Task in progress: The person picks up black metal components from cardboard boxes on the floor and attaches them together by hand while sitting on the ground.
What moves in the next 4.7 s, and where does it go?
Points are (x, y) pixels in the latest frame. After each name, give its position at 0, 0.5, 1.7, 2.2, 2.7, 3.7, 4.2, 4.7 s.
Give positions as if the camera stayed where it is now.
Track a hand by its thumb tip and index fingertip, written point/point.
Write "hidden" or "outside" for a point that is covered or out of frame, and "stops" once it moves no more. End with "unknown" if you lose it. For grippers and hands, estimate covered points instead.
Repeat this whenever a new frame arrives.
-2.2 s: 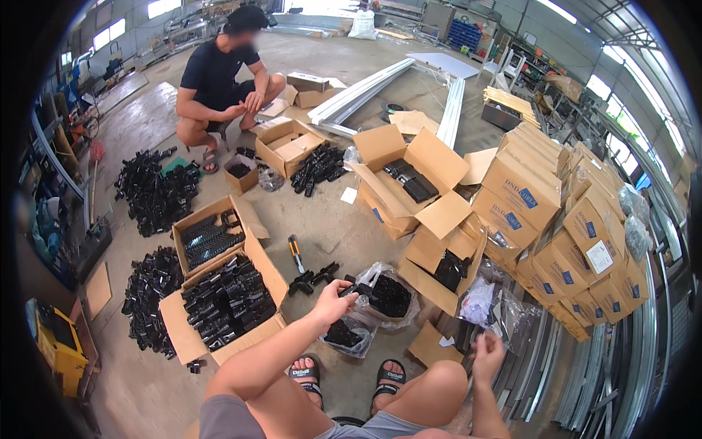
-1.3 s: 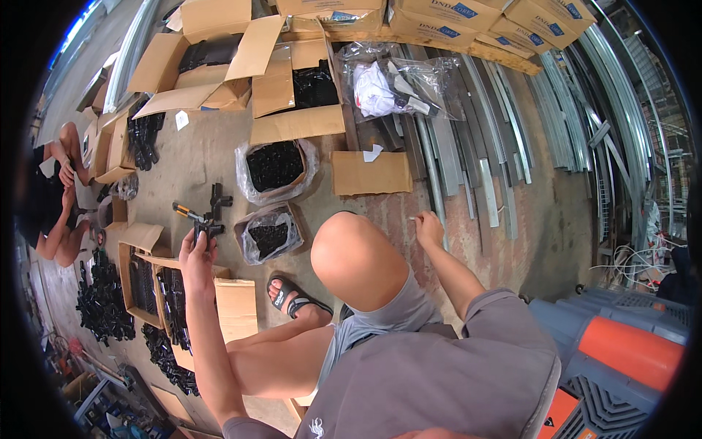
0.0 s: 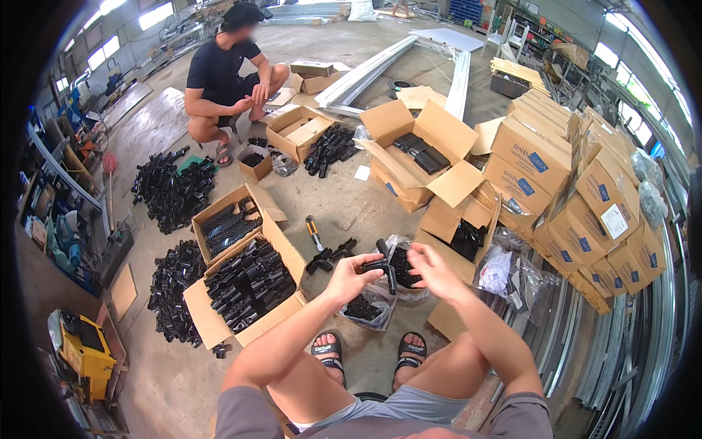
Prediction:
black T-shaped metal pipe joint: (382, 266) (386, 270) (387, 279) (392, 278) (384, 281) (317, 241) (306, 257) (303, 253)
left hand: (379, 275)/(381, 258) (383, 279)/(386, 262) (387, 293)/(390, 284) (392, 287)/(391, 279) (392, 292)/(390, 290) (318, 243)/(324, 240) (296, 256)/(310, 259) (296, 252)/(302, 250)
right hand: (413, 253)/(411, 249) (395, 254)/(387, 264) (385, 272)/(389, 277) (393, 264)/(398, 274) (386, 269)/(391, 270) (416, 262)/(418, 257) (434, 269)/(437, 267) (458, 237)/(461, 239)

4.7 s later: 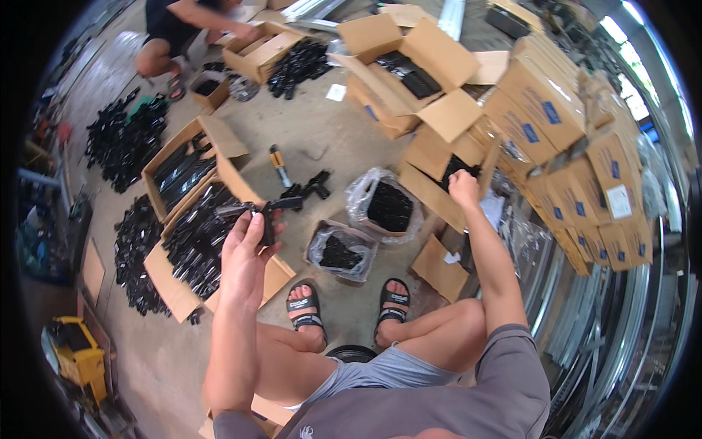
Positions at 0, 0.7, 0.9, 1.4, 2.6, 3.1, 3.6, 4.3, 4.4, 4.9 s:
black T-shaped metal pipe joint: (264, 213) (276, 214) (279, 205) (252, 211) (254, 223) (265, 225) (284, 214) (279, 218) (283, 216) (332, 245)
stack of black metal joint halves: (420, 83) (420, 83) (420, 83) (427, 89) (419, 102) (424, 81) (329, 169) (340, 170) stops
black metal joint half: hidden hidden hidden hidden hidden hidden hidden hidden (353, 159) (336, 201)
left hand: (254, 215)/(262, 207) (269, 212)/(273, 207) (277, 205)/(276, 201) (254, 215)/(246, 206) (262, 232)/(253, 216) (271, 234)/(262, 219) (288, 227)/(282, 206) (287, 230)/(280, 206) (289, 230)/(287, 210) (340, 248)/(335, 233)
right hand: (449, 176)/(452, 177) (397, 88)/(397, 87) (423, 84)/(432, 85) (417, 75)/(447, 85) (405, 92)/(430, 82) (415, 67)/(424, 68) (320, 171)/(327, 148) (343, 166)/(349, 162) (344, 157)/(346, 154) (349, 228)/(344, 213)

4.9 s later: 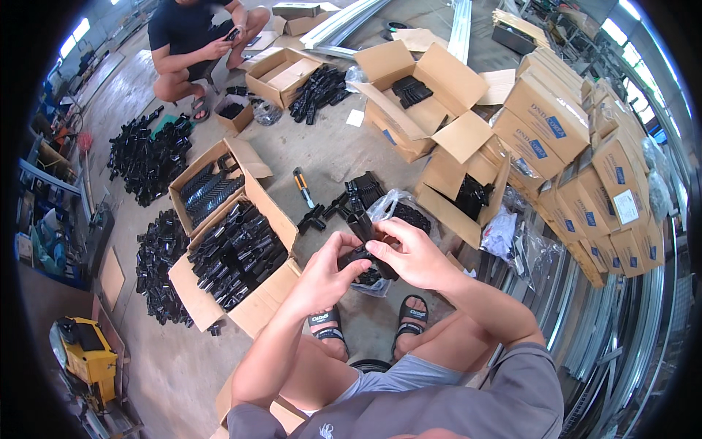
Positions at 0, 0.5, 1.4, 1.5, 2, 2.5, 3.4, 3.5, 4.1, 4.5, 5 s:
black T-shaped metal pipe joint: (356, 257) (366, 267) (401, 231) (395, 234) (378, 241) (368, 241) (360, 241) (351, 237) (311, 239) (313, 239) (296, 231)
black metal joint half: (361, 217) (387, 257) (426, 220) (422, 220) (401, 232) (391, 236) (386, 233) (373, 232) (329, 232) (331, 231) (313, 227)
left hand: (364, 260)/(360, 247) (376, 273)/(372, 251) (424, 242)/(418, 218) (421, 243)/(413, 219) (404, 248)/(399, 232) (393, 244)/(390, 231) (390, 245)/(380, 230) (380, 239)/(369, 224) (334, 236)/(325, 224) (339, 237)/(328, 225) (312, 226)/(319, 213)
right hand: (373, 241)/(368, 228) (390, 259)/(381, 250) (424, 231)/(421, 215) (421, 233)/(417, 217) (407, 234)/(399, 230) (403, 234)/(395, 232) (418, 212)/(408, 213) (420, 208)/(415, 211) (403, 226)/(406, 222) (406, 222)/(410, 221) (356, 230)/(359, 215)

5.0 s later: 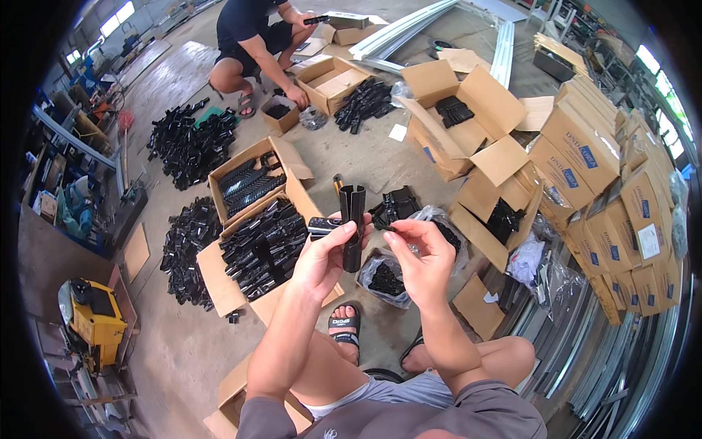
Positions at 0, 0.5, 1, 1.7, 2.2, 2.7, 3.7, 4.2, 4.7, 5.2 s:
black T-shaped metal pipe joint: (336, 228) (364, 234) (393, 247) (401, 254) (403, 257) (404, 280) (391, 307) (393, 309) (391, 307) (389, 305)
black metal joint half: (352, 226) (385, 225) (403, 242) (411, 248) (407, 251) (400, 272) (391, 300) stops
left hand: (352, 225)/(358, 214) (387, 243)/(382, 223) (404, 263)/(396, 239) (413, 269)/(405, 245) (405, 271)/(397, 239) (390, 258)/(406, 258) (385, 296)/(392, 289) (387, 300)/(391, 290) (382, 298)/(388, 288) (385, 303)/(384, 288)
right hand: (391, 233)/(396, 220) (398, 232)/(400, 221) (417, 247)/(418, 238) (426, 253)/(427, 244) (419, 250)/(414, 245) (413, 256)/(407, 258) (402, 300)/(403, 287) (399, 309)/(406, 297) (396, 308)/(405, 295) (393, 306)/(401, 293)

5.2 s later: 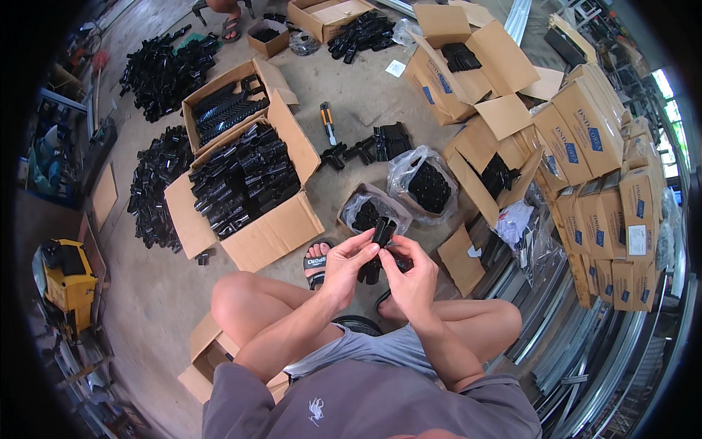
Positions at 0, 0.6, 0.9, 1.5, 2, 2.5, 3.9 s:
black T-shaped metal pipe joint: (380, 250) (377, 249) (380, 248) (380, 249) (380, 251) (344, 237) (351, 238)
black metal joint half: (380, 244) (378, 242) (380, 241) (381, 243) (380, 245) (341, 229) (347, 233)
left hand: (376, 247)/(374, 230) (370, 246)/(373, 230) (374, 249)/(375, 231) (372, 247)/(374, 230) (373, 248)/(375, 231) (330, 225)/(343, 217) (339, 231)/(342, 217)
right hand: (386, 251)/(395, 238) (384, 252)/(389, 238) (389, 251)/(394, 237) (387, 254)/(394, 240) (387, 253)/(392, 239) (387, 223)/(386, 223) (380, 229)/(377, 222)

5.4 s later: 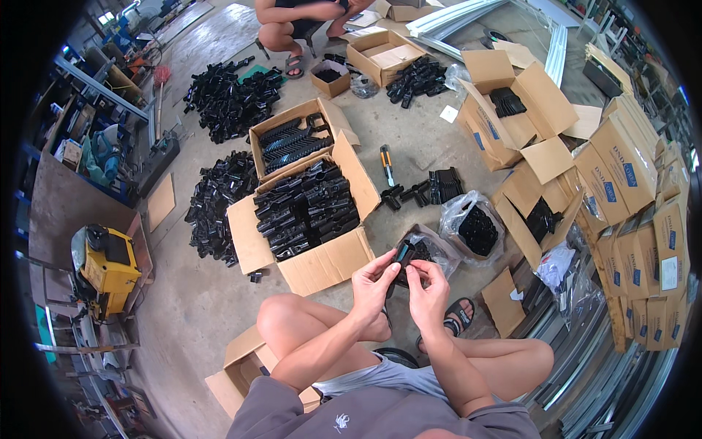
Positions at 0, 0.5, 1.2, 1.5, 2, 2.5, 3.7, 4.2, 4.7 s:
black T-shaped metal pipe joint: (401, 261) (401, 263) (401, 260) (403, 259) (401, 259) (403, 257) (401, 262) (402, 272) (413, 274)
black metal joint half: (401, 257) (401, 258) (401, 256) (403, 256) (400, 255) (403, 254) (398, 256) (400, 268) (413, 273)
left hand: (398, 266)/(395, 250) (398, 267)/(395, 250) (397, 266)/(393, 251) (397, 265)/(394, 250) (397, 266)/(394, 252) (399, 266)/(395, 251) (393, 259)/(399, 251) (388, 261)/(405, 261) (411, 287)/(411, 266)
right hand: (412, 268)/(415, 263) (411, 269)/(414, 267) (411, 267)/(412, 267) (410, 268)/(410, 266) (407, 270)/(407, 266) (408, 270)/(407, 266) (408, 285)/(426, 260) (429, 273)/(432, 256) (421, 271)/(423, 261)

